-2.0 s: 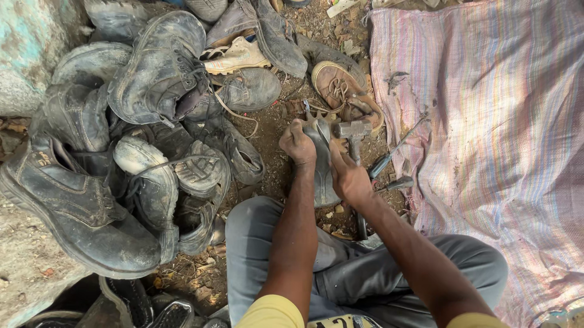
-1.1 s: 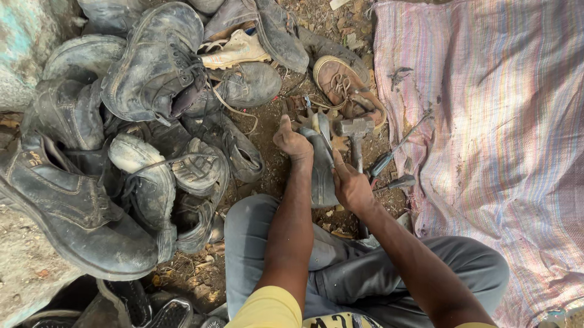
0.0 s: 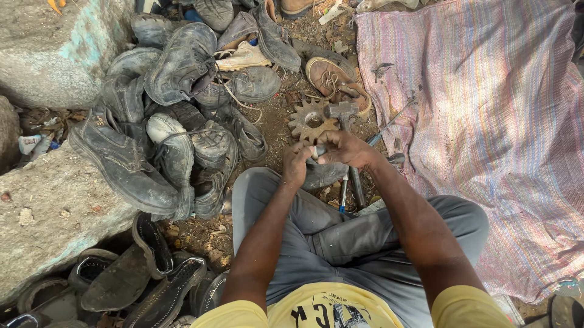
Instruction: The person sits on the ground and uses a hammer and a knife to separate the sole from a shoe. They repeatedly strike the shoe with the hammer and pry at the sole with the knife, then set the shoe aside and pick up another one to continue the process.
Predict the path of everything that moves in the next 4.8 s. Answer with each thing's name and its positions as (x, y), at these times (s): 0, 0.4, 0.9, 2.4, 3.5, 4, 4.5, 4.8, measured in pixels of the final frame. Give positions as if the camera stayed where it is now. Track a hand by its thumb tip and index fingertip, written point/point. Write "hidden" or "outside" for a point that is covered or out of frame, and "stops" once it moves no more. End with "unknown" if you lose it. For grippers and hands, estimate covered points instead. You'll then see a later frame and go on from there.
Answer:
black bicycle seat cover: (324, 171) (330, 176) (329, 169) (269, 104) (256, 104) (278, 138) (290, 139) (293, 149)
cream plastic bicycle seat shell: (315, 151) (313, 170) (315, 159) (282, 87) hidden (263, 96) (271, 98) (270, 120)
left hand: (308, 148)/(312, 153) (314, 154)/(312, 163) (316, 143)/(312, 154) (287, 74)/(263, 89) (278, 76)/(274, 75) (242, 34)/(233, 32) (295, 90)/(280, 76) (295, 114)/(285, 106)
right hand: (320, 161)/(317, 149) (325, 177)/(319, 170) (326, 162)/(330, 159) (288, 115)/(296, 110) (268, 103)/(274, 99) (302, 162)/(297, 150) (299, 155)/(304, 152) (292, 146)/(293, 139)

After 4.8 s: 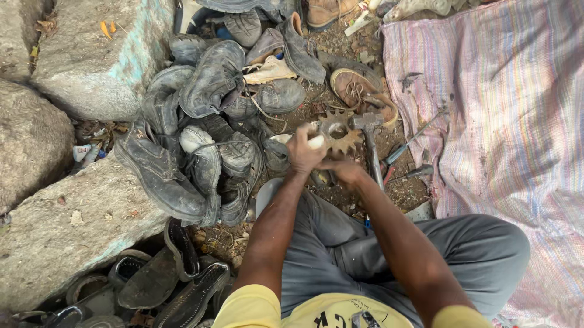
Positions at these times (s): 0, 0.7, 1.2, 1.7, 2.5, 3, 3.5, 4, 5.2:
black bicycle seat cover: (319, 169) (319, 163) (350, 105) (364, 108) (579, 212) (371, 130) (507, 158) hidden hidden
cream plastic bicycle seat shell: (297, 141) (271, 68) (278, 97) (294, 117) (315, 127) (315, 128) (312, 133) (332, 161) outside
left hand: (322, 135)/(312, 127) (254, 36)/(236, 35) (250, 90)/(242, 95) (261, 130)/(256, 130) (269, 128)/(280, 123) (268, 130)/(272, 128) (268, 133)/(277, 125) (287, 137)/(299, 130) (282, 124)/(292, 127)
right hand: (318, 166)/(319, 159) (328, 184)/(334, 193) (355, 145)/(366, 126) (369, 150)/(380, 132) (536, 244)/(521, 237) (361, 157)/(359, 156) (480, 191)/(475, 191) (457, 215)/(461, 199) (353, 107)/(350, 97)

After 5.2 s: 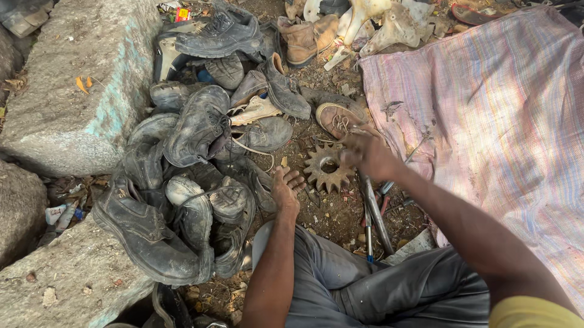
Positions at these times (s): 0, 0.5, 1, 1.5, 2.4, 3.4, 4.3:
black lace-up ankle shoe: (221, 35) hidden hidden hidden hidden (269, 55) (307, 143)
left hand: (278, 169)/(288, 169) (292, 178)/(289, 184) (262, 157)/(260, 135) (263, 119)/(254, 108) (292, 108)/(286, 95) (258, 72)/(241, 51) (246, 69)/(241, 76)
right hand: (350, 152)/(345, 140) (353, 222)/(355, 203) (346, 229)/(347, 212) (343, 235)/(343, 219) (344, 244)/(343, 229) (345, 174)/(356, 161) (348, 178)/(359, 163)

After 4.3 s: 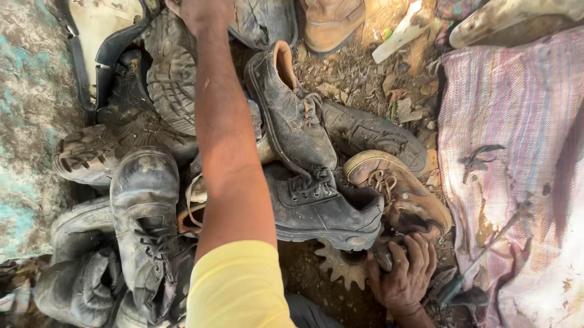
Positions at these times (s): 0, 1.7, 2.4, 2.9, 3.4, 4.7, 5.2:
grey-black bicycle seat cover: hidden hidden (375, 159) (370, 109) stops
bicycle seat with cream underside: (102, 32) (102, 32) (102, 32) (138, 24) outside (418, 195) (418, 195)

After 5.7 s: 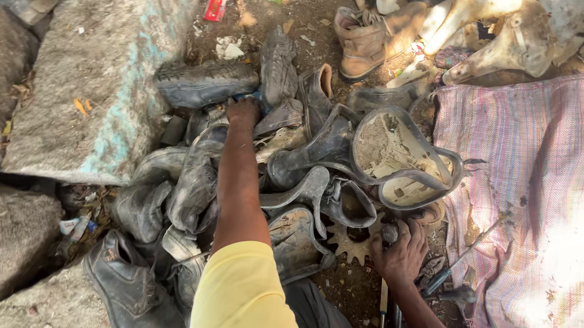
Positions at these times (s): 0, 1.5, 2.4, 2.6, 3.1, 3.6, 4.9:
dusty black lace-up work shoe: (196, 182) (196, 182) (196, 182) (196, 182) (196, 182) (212, 150) (167, 181)
crumpled dusty black boot: (148, 196) (148, 196) (164, 145) (153, 151) (155, 91) (218, 92) hidden
left hand: (256, 105)/(254, 103) (192, 246)/(168, 243) (169, 146)/(155, 147) (158, 160)/(130, 147) (158, 115)/(114, 90) (199, 151)/(195, 141) (218, 222)/(196, 176)
right hand: (379, 236)/(404, 219) (417, 305)/(415, 279) (405, 302)/(408, 289) (401, 301)/(406, 285) (400, 297)/(412, 277) (393, 304)/(411, 297) (391, 297)/(403, 265)

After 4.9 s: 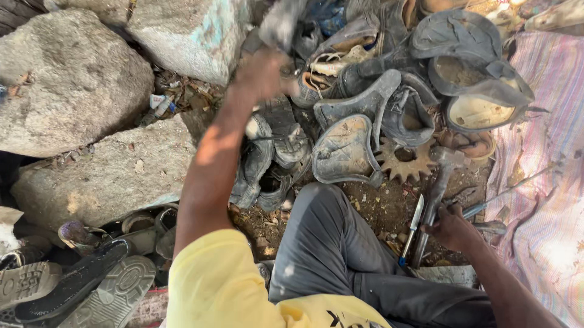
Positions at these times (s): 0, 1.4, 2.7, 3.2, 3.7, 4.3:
black shoe with whitish toe: (254, 159) (288, 57) (309, 24) stops
small flattened dark shoe: hidden hidden (339, 155) (339, 155) (327, 133) (263, 63)
dusty rust-stained bicycle seat cover: (345, 150) (345, 150) (389, 96) (445, 26) stops
narrow folded black seat cover: (363, 103) (363, 103) (388, 36) (399, 47) stops
left hand: (298, 93)/(289, 50) (311, 85)/(297, 79) (376, 75)/(365, 75) (378, 131)/(361, 123) (329, 133)/(321, 134) (272, 130)/(252, 102)
right hand: (421, 228)/(438, 206) (424, 231)/(442, 217) (424, 229)/(441, 218) (426, 230)/(444, 218) (426, 225)/(442, 206) (423, 224)/(440, 211)

